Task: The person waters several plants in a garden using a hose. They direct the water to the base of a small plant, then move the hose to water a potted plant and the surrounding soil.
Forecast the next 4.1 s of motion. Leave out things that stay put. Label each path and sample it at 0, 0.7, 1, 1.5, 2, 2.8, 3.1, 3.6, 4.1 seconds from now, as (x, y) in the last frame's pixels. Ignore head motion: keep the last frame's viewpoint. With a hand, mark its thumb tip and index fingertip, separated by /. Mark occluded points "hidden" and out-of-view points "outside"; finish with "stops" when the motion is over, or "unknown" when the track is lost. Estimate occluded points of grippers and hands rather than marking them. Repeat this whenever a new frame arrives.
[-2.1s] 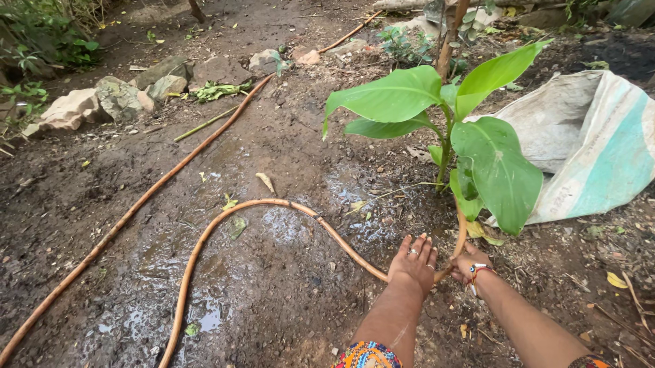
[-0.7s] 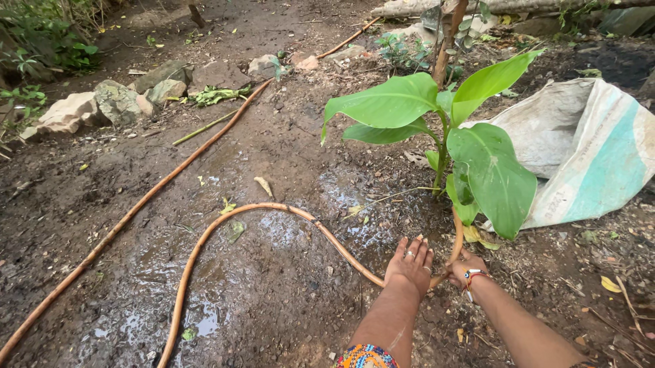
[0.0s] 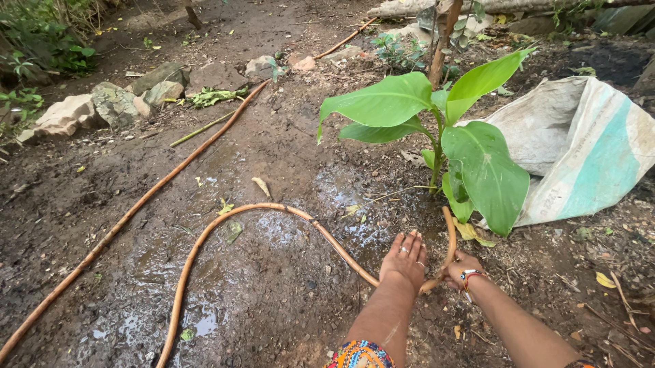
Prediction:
right hand: (443, 269)/(448, 253) (444, 273)/(444, 265) (443, 273)/(444, 267) (444, 267)/(447, 259) (445, 265)/(457, 244) (445, 268)/(453, 247) (445, 268)/(452, 250) (446, 267)/(452, 252) (446, 266)/(454, 245)

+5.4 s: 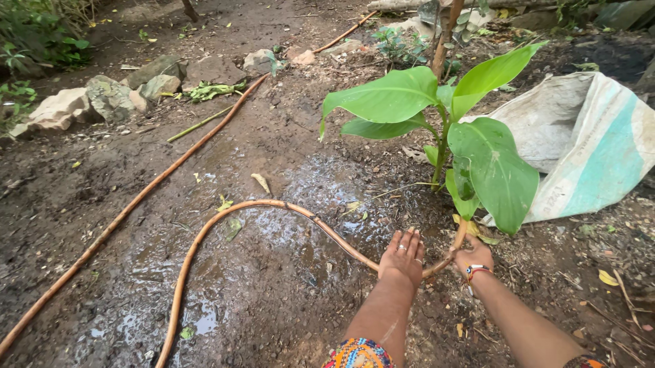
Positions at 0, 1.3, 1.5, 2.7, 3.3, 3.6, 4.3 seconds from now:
orange garden hose: (264, 202) (376, 274) (379, 281) (403, 302) (394, 298) (389, 291) (380, 290)
left hand: (412, 273)/(422, 241) outside/(607, 328) (554, 366)/(594, 321) (617, 352)/(647, 311) (582, 333)/(600, 287) (561, 321)/(577, 279) (536, 314)/(565, 282)
right hand: (451, 251)/(463, 235) outside outside outside outside outside outside

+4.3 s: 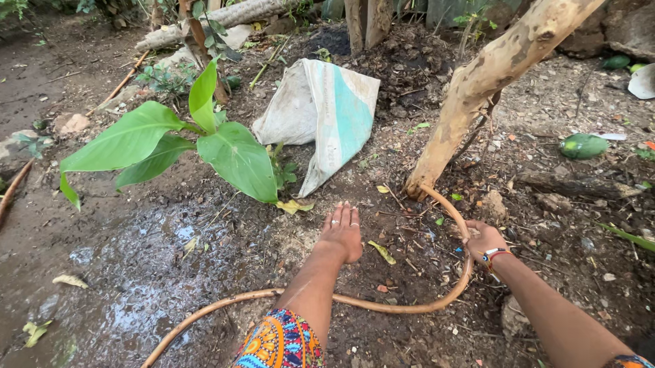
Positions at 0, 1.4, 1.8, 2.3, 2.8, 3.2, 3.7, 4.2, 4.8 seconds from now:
orange garden hose: (256, 294) (261, 291) (261, 292) (260, 292) (258, 292) (256, 293) (257, 293) (255, 293) (259, 280)
left hand: (345, 239)/(354, 206) (370, 230)/(371, 193) (378, 232)/(369, 190) (377, 232)/(370, 189) (377, 231)/(371, 189) (375, 231)/(372, 189) (377, 230)/(371, 188) (375, 232)/(373, 191) (373, 239)/(364, 199)
right hand: (466, 242)/(464, 227) (470, 242)/(468, 226) (466, 248)/(474, 236) (471, 245)/(475, 231) (470, 242)/(472, 228) (467, 240)/(469, 225) (461, 237)/(463, 222) (462, 241)/(465, 225) (444, 267)/(446, 262)

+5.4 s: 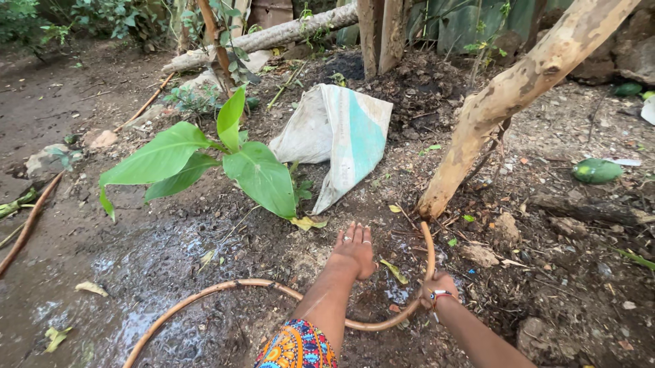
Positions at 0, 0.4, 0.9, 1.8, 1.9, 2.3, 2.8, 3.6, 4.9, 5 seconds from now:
orange garden hose: (246, 282) (248, 283) (247, 282) (243, 283) (243, 285) (245, 286) (248, 288) (253, 297) (241, 299) (244, 300)
left hand: (373, 264)/(365, 227) (376, 263)/(369, 224) (376, 256)/(371, 217) (409, 311)/(393, 274) (410, 307)/(397, 269) (428, 310)/(416, 272) (423, 310)/(422, 271) (428, 308)/(434, 275) (432, 303)/(434, 271) (435, 311)/(434, 271)
right hand: (426, 283)/(427, 281) (426, 311)/(430, 307) (425, 306)/(431, 301) (425, 297)/(432, 286) (425, 296)/(433, 285) (428, 292)/(438, 282) (426, 277)/(438, 275) (436, 278)/(444, 280) (432, 277)/(440, 272) (435, 278)/(442, 270)

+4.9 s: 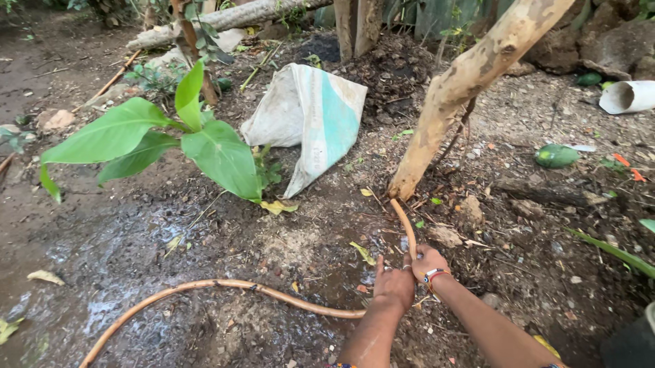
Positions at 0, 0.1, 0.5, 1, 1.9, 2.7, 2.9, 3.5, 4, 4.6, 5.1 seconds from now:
orange garden hose: (215, 283) (218, 284) (226, 290) (242, 284) (252, 298) (227, 365) (217, 367) (195, 367) outside outside outside
left hand: (403, 282)/(406, 251) (405, 289)/(406, 251) (421, 299)/(413, 255) (423, 278)/(429, 271) (448, 303)/(467, 256) (523, 347)/(538, 286) (525, 354)/(548, 292) outside outside outside outside
right hand: (405, 257)/(412, 252) (408, 258)/(415, 251) (423, 256)/(425, 243) (442, 248)/(439, 236) (475, 253)/(465, 233) (497, 257)/(488, 235) (500, 262)/(491, 242) (519, 291)/(508, 265) (634, 309)/(617, 268) outside outside

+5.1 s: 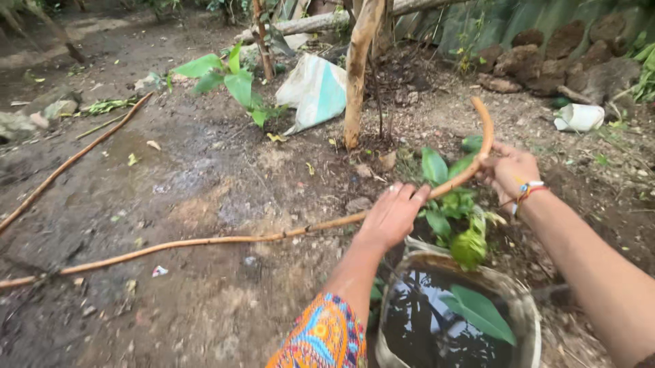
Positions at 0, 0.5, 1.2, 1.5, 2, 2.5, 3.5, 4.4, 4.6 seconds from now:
orange garden hose: (205, 241) (224, 270) (206, 264) (224, 257) (283, 278) (334, 338) outside outside outside
left hand: (404, 215)/(424, 189) (463, 165)/(487, 145) (443, 170)/(469, 149) (449, 176)/(468, 160) (491, 194)/(505, 175) (529, 212)/(526, 192) (565, 244)/(558, 223) outside outside
right hand: (481, 162)/(478, 147) (573, 118)/(567, 107) (556, 117)/(552, 108) (556, 127)/(552, 118) (560, 141)/(554, 136) (544, 157)/(539, 152) (587, 169)/(579, 164) (628, 249)/(601, 229) (654, 237)/(634, 232)

